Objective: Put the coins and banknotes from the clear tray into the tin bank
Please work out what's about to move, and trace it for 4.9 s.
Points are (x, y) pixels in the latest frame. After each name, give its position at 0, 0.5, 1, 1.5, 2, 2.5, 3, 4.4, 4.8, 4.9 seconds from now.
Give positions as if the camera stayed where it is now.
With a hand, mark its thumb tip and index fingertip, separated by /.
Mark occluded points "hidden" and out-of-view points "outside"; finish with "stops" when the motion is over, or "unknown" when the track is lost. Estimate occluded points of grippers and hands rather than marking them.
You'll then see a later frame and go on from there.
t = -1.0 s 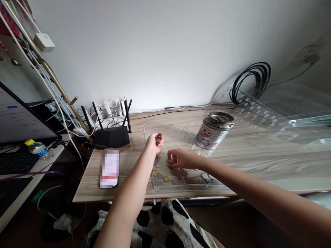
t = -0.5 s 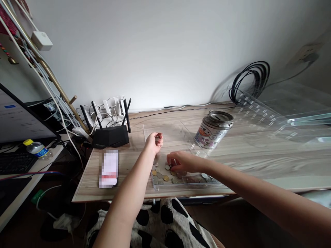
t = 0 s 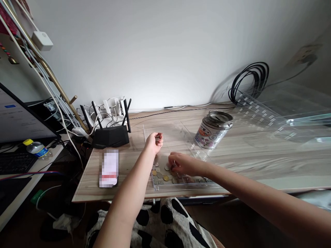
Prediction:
handful of mixed coins: (158, 139) (158, 139) (158, 139) (158, 139) (158, 139) (158, 140) (157, 141) (170, 145) (164, 143) (164, 143)
left hand: (159, 134)/(160, 134) (159, 134)/(160, 133) (159, 134)/(160, 133) (159, 134)/(160, 133) (159, 134)/(160, 134) (159, 134)/(160, 133) (158, 136)/(159, 133) (174, 134)/(178, 142) (166, 136)/(170, 139) (167, 137)/(171, 140)
right hand: (176, 169)/(173, 167) (178, 176)/(170, 172) (177, 179)/(175, 176) (178, 183)/(166, 181) (178, 182)/(171, 181) (178, 179)/(175, 178) (157, 134)/(157, 137) (192, 124)/(189, 126) (219, 115)/(220, 117) (220, 114)/(221, 115)

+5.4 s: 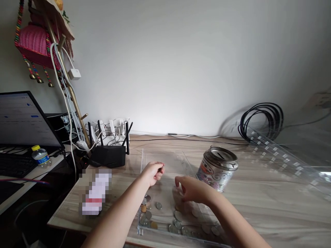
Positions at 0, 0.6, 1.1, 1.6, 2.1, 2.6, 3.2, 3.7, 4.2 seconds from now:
handful of mixed coins: (159, 171) (159, 172) (160, 173) (164, 174) (165, 177) (159, 174) (162, 176) (157, 172) hidden
left hand: (163, 165)/(164, 165) (165, 165)/(162, 168) (165, 169)/(166, 169) (169, 170)/(168, 168) (170, 171)/(172, 172) (166, 169)/(166, 167) (167, 168)/(171, 170) (160, 172)/(164, 163) (163, 169)/(163, 165)
right hand: (184, 198)/(176, 189) (198, 155)/(196, 153) (219, 153)/(219, 152) (170, 170)/(164, 167) (176, 168)/(174, 172) (221, 153)/(224, 156) (180, 159)/(178, 159) (222, 154)/(221, 153) (162, 175)/(160, 178)

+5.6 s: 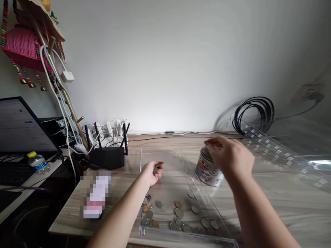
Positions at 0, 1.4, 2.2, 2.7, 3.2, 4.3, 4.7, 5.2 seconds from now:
left hand: (160, 163)/(163, 163) (158, 167)/(160, 160) (165, 166)/(168, 164) (160, 162)/(162, 160) (155, 158)/(162, 162) (162, 180)/(163, 182) (145, 152)/(148, 153) (154, 159)/(156, 161)
right hand: (207, 146)/(206, 144) (219, 149)/(220, 150) (169, 162)/(167, 163) (220, 150)/(217, 148) (167, 168)/(162, 170) (214, 144)/(215, 145) (150, 194)/(146, 178) (151, 227)/(141, 204)

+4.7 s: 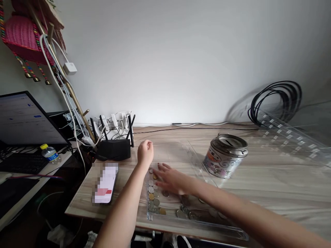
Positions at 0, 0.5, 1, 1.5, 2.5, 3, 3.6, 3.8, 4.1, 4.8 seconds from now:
left hand: (151, 143)/(154, 144) (160, 150)/(162, 152) (160, 152)/(161, 153) (172, 155)/(175, 165) (164, 154)/(167, 152) (164, 153)/(167, 152) (165, 154)/(167, 152) (165, 154)/(167, 152) (165, 154)/(168, 152) (167, 155)/(170, 154)
right hand: (156, 183)/(152, 168) (157, 212)/(147, 192) (161, 212)/(154, 209) (170, 162)/(165, 164) (211, 208)/(203, 202) (213, 213)/(207, 211) (201, 196)/(199, 193) (203, 186)/(197, 182) (198, 185)/(195, 181) (194, 191)/(193, 188)

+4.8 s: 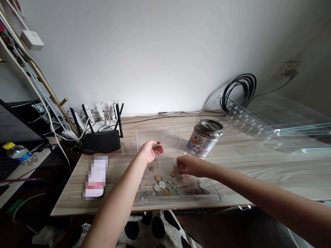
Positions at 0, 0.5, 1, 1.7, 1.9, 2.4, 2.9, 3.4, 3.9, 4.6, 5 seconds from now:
left hand: (157, 143)/(160, 142) (161, 144)/(161, 148) (158, 142)/(156, 146) (157, 141)/(155, 145) (157, 141)/(155, 145) (157, 141)/(156, 145) (157, 141)/(156, 145) (157, 142)/(156, 145) (157, 144)/(160, 144) (157, 146)/(160, 142) (161, 142)/(163, 146)
right hand: (182, 172)/(180, 170) (163, 149)/(163, 148) (176, 175)/(175, 175) (184, 179)/(183, 178) (178, 182)/(174, 178) (171, 184)/(171, 182) (166, 183)/(163, 179) (171, 189)/(163, 182) (166, 175)/(166, 173) (200, 119)/(202, 120) (200, 120)/(200, 122)

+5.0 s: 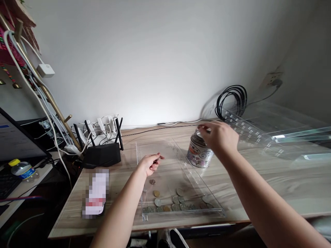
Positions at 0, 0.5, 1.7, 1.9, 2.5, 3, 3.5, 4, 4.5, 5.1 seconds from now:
left hand: (160, 153)/(162, 158) (160, 151)/(163, 153) (153, 155)/(156, 152) (153, 156)/(156, 152) (165, 159)/(167, 156) (156, 154)/(162, 154) (159, 156)/(163, 155) (160, 157)/(163, 154) stops
right hand: (194, 132)/(194, 133) (165, 149)/(168, 153) (206, 134)/(208, 135) (199, 131)/(201, 133) (167, 159)/(168, 162) (206, 133)/(209, 134) (164, 159)/(164, 164) (205, 135)/(208, 137) (163, 157)/(162, 159) (206, 135)/(207, 135)

